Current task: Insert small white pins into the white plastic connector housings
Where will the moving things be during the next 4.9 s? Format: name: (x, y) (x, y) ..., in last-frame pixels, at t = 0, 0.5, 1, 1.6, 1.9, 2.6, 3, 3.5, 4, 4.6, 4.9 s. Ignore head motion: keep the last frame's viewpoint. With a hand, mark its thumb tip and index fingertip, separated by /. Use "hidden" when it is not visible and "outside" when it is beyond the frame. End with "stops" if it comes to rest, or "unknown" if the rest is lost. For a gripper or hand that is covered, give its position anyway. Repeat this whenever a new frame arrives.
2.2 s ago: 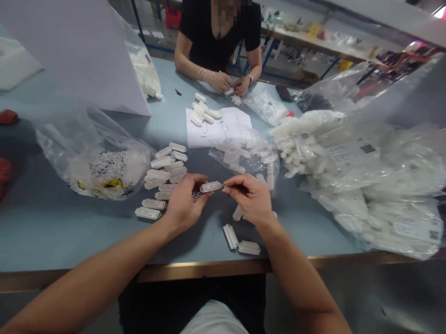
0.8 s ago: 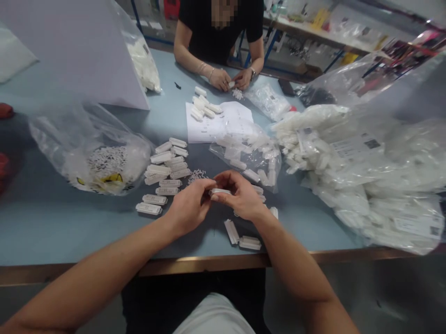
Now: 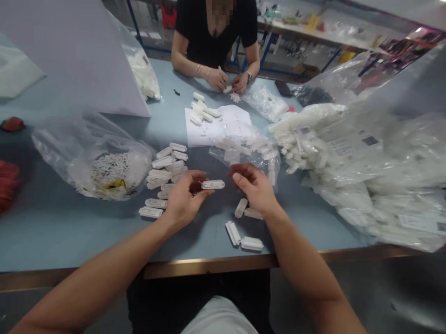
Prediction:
white plastic connector housing: (213, 185) (212, 181) (211, 182) (221, 201) stops
black tweezers: hidden (238, 184) (241, 176) (258, 174) (252, 181) (241, 191) stops
left hand: (212, 190)/(204, 176) (214, 182)/(209, 176) (213, 182)/(209, 177) (218, 205)/(221, 199) (216, 205)/(214, 201) stops
right hand: (232, 175)/(231, 169) (239, 181)/(235, 182) (242, 177)/(235, 177) (250, 170)/(244, 167) (254, 173)/(240, 173) (229, 190)/(233, 196) stops

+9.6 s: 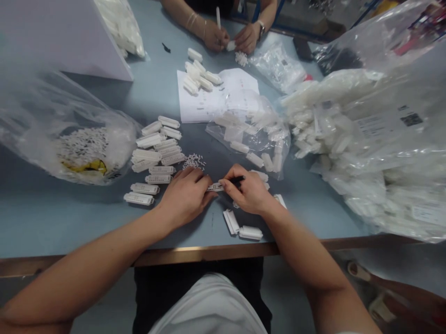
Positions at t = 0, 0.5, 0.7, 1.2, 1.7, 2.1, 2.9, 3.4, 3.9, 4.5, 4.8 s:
black tweezers: (233, 181) (236, 180) (235, 180) (231, 181) (234, 180) (231, 182) (234, 179) (241, 176) (236, 178) stops

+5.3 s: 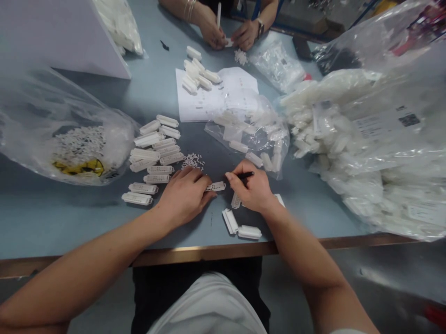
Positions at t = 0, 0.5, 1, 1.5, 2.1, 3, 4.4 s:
black tweezers: (242, 175) (240, 176) (236, 176) (244, 175) (234, 181) stops
right hand: (227, 174)/(234, 181) (226, 175)/(232, 182) (224, 175)/(231, 181) (225, 175)/(232, 181) (219, 181)/(221, 186) stops

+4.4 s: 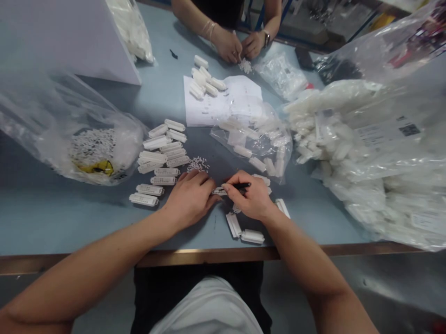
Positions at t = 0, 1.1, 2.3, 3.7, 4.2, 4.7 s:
black tweezers: (238, 186) (235, 186) (235, 186) (234, 187) (257, 176) (260, 174)
right hand: (224, 185)/(228, 191) (221, 186)/(225, 191) (221, 187)/(224, 192) (222, 186)/(226, 191) (242, 173)/(243, 179) (244, 170)/(245, 175)

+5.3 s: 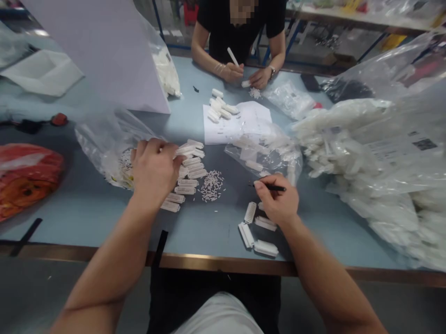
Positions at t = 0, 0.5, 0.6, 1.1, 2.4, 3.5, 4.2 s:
black tweezers: (269, 187) (303, 176) (312, 174) (322, 176) (256, 185) stops
white plastic connector housing: (250, 212) (250, 212) (250, 212) (250, 212) (230, 185) (241, 187) (235, 199)
left hand: (181, 156)/(178, 151) (165, 157)/(171, 151) (166, 157)/(173, 151) (194, 169)/(202, 167) (230, 188)/(228, 176) (239, 202)/(236, 189) (218, 187)/(216, 185)
right hand: (256, 181)/(258, 186) (291, 166)/(284, 169) (304, 163)/(292, 167) (323, 162)/(299, 170) (257, 188)/(248, 185) (237, 198)/(238, 173) (239, 203)/(241, 196)

